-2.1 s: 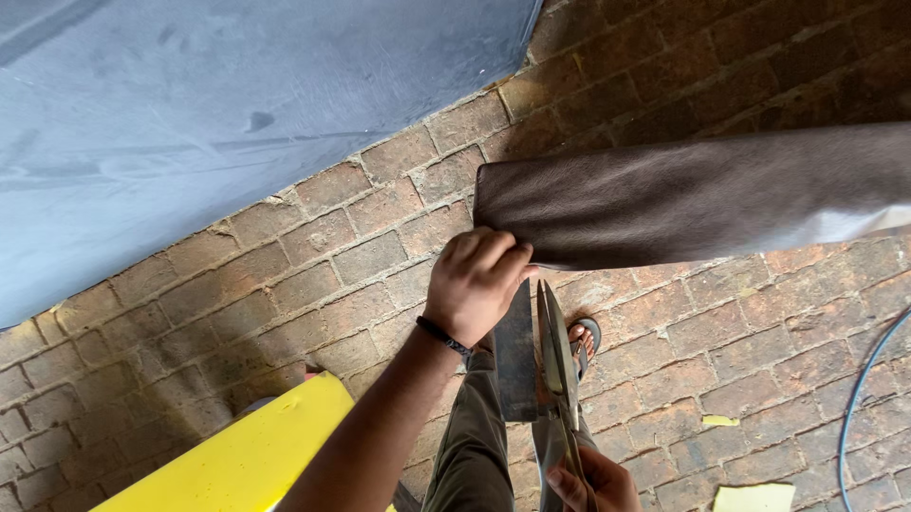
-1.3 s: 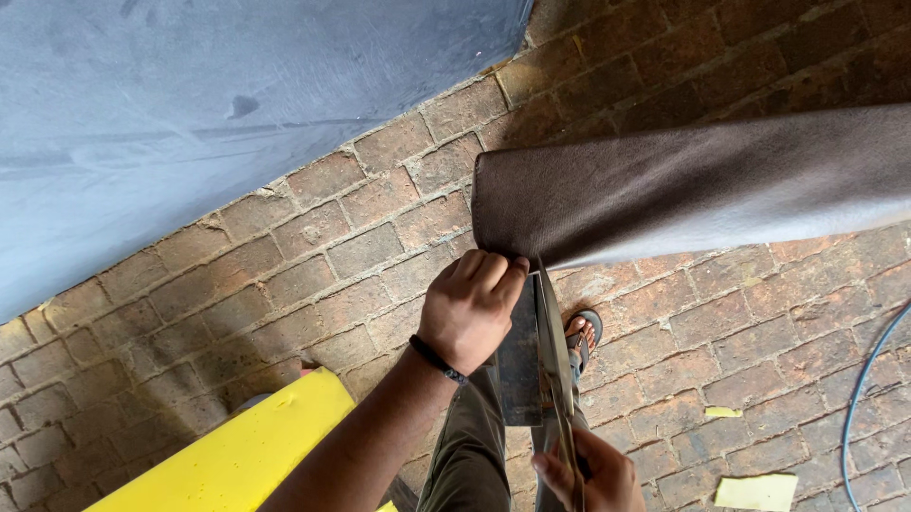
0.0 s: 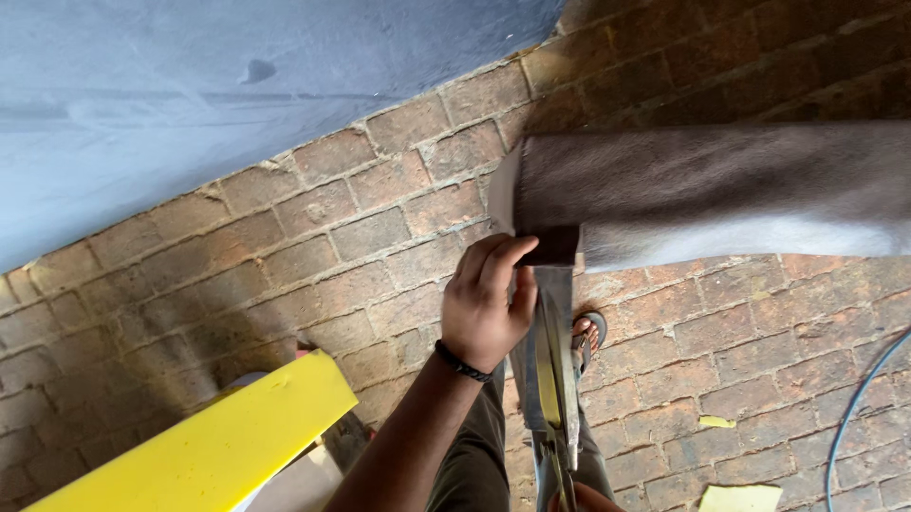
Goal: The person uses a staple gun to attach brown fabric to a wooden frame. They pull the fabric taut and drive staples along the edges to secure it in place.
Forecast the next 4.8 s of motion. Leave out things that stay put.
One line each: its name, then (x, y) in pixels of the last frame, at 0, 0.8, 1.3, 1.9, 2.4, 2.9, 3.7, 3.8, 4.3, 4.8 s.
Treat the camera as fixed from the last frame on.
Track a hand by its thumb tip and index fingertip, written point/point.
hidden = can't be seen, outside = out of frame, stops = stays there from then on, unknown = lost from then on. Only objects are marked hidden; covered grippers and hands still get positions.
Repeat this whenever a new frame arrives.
large metal scissors: (557, 420) (547, 380) (541, 378) (535, 380) (579, 398) (738, 300) (737, 240) (731, 236) (728, 217) (720, 213)
brown leather-like fabric: (712, 196) (681, 200) (683, 201) (703, 199) (715, 194) (803, 181) (745, 177) (742, 174) (728, 181) (738, 179)
left hand: (524, 265)/(525, 241) (525, 282)/(520, 278) (519, 286)/(515, 278) (517, 281)/(516, 274) (507, 264)/(510, 262) (551, 237)/(542, 233) (559, 264)/(559, 259) stops
right hand: (549, 486)/(555, 497) (522, 442)/(524, 450) (516, 431)/(525, 449) (514, 445)/(520, 456) (569, 472)/(582, 481) (812, 369)/(826, 363) (816, 272)/(827, 258) (814, 269)/(825, 255) (824, 245)/(844, 232) (808, 238)/(835, 226)

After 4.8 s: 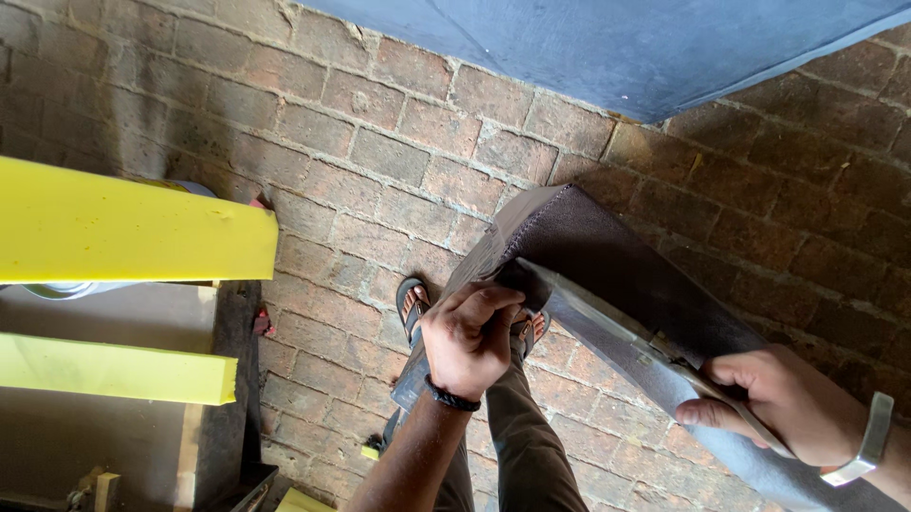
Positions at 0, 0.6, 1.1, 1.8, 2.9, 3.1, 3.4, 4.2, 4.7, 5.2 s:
large metal scissors: (655, 353) (608, 511) outside (553, 367) outside outside outside outside outside outside
brown leather-like fabric: (683, 334) (804, 486) (791, 354) stops
left hand: (508, 297)/(515, 293) (523, 309)/(521, 295) (438, 298)/(418, 295) (436, 304)/(422, 305) outside outside outside outside outside outside
right hand: (697, 418)/(721, 425) outside outside (537, 420)/(547, 430) outside outside outside outside outside outside

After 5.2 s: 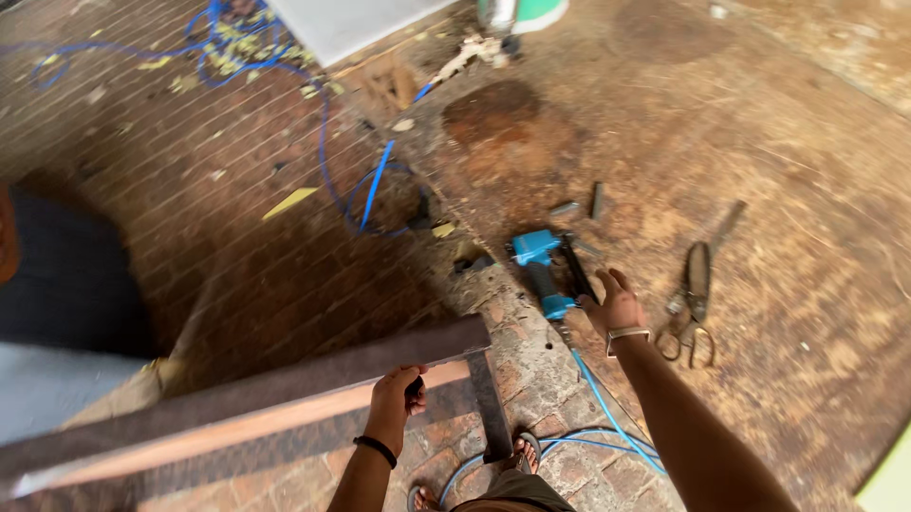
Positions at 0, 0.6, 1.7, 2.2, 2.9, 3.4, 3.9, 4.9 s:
blue pneumatic staple gun: (549, 270) (543, 257) outside outside outside outside outside outside
brown leather-like fabric: (249, 395) (249, 395) (249, 395) (249, 395) outside outside outside outside
left hand: (411, 368)/(423, 372) (309, 453)/(323, 445) outside outside outside outside outside outside
right hand: (586, 300)/(602, 274) (530, 280)/(562, 249) outside outside outside outside outside outside

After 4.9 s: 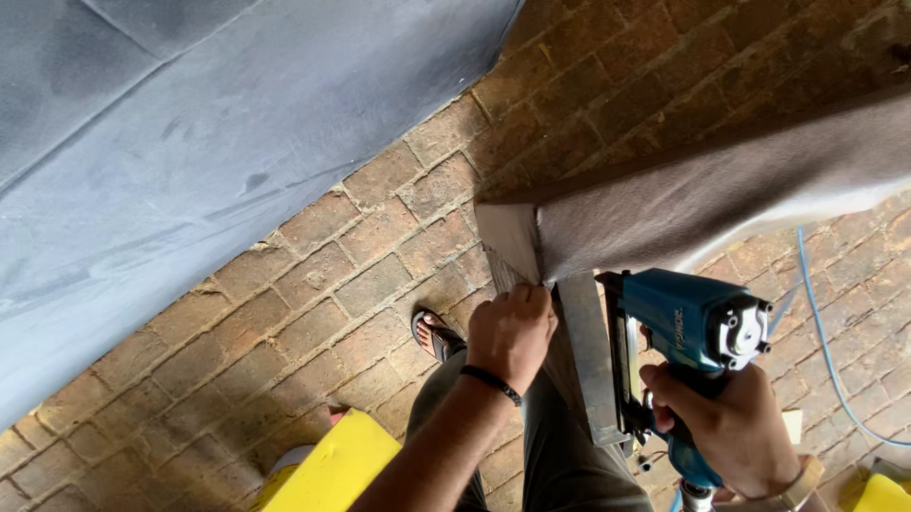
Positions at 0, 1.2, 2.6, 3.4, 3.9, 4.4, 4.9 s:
blue pneumatic staple gun: (680, 356) (658, 344) (752, 371) (793, 351) (809, 337) (790, 335) (866, 329)
brown leather-like fabric: (705, 192) (677, 200) (763, 184) (765, 178) (784, 178) (815, 168) (875, 141)
left hand: (548, 307)/(533, 308) (560, 312)/(541, 308) (616, 291)/(608, 258) (557, 275)/(538, 261) (556, 278)/(541, 274) (552, 283)/(541, 273) (527, 283)/(520, 277)
right hand: (653, 382)/(658, 375) (637, 365)/(631, 337) (780, 396)/(709, 336) (811, 375)/(734, 324) (822, 353)/(751, 307) (803, 357)/(741, 308) (878, 368)/(809, 307)

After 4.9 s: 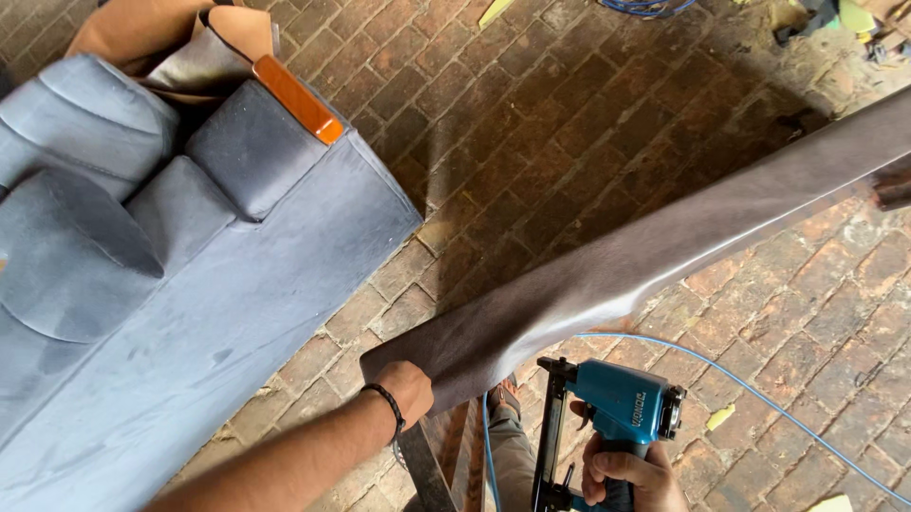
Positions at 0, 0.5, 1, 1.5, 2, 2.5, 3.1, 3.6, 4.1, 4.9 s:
blue pneumatic staple gun: (609, 427) (624, 447) (392, 511) (408, 434) (638, 90) outside outside outside outside outside
brown leather-like fabric: (648, 256) (707, 187) stops
left hand: (398, 414)/(397, 409) (382, 414)/(372, 417) (184, 405)/(198, 389) (348, 448)/(421, 418) (587, 91)/(648, 66) outside outside outside outside outside
right hand: (601, 463)/(583, 410) (595, 471)/(613, 468) outside/(392, 450) (412, 440)/(436, 372) (606, 187)/(666, 172) outside outside outside outside outside

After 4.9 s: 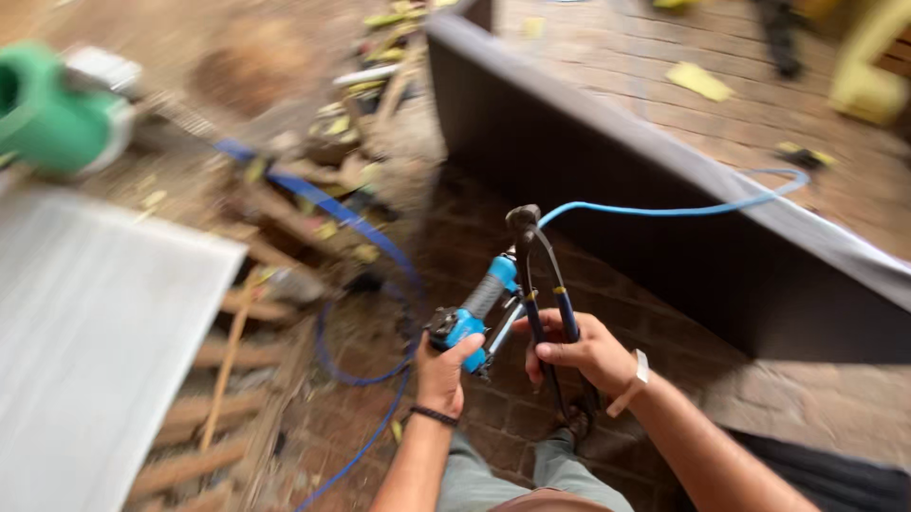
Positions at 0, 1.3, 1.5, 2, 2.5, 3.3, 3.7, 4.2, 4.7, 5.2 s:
blue pneumatic staple gun: (477, 313) (910, 245) outside outside outside (830, 216) (672, 204) (550, 156) (451, 108) (426, 62)
blue-handled pincers: (544, 292) outside outside outside outside outside (831, 161) (598, 56) (361, 56) (266, 0)
left hand: (479, 344)/(456, 320) (901, 249)/(875, 230) outside outside outside (833, 222)/(799, 215) (672, 219)/(650, 216) (548, 162)/(536, 164) (448, 109)/(437, 118) (429, 72)/(409, 70)
right hand: (541, 355)/(522, 323) outside outside outside outside outside (805, 209)/(785, 199) (592, 106)/(575, 105) (358, 78)/(362, 84) (399, 57)/(383, 67)

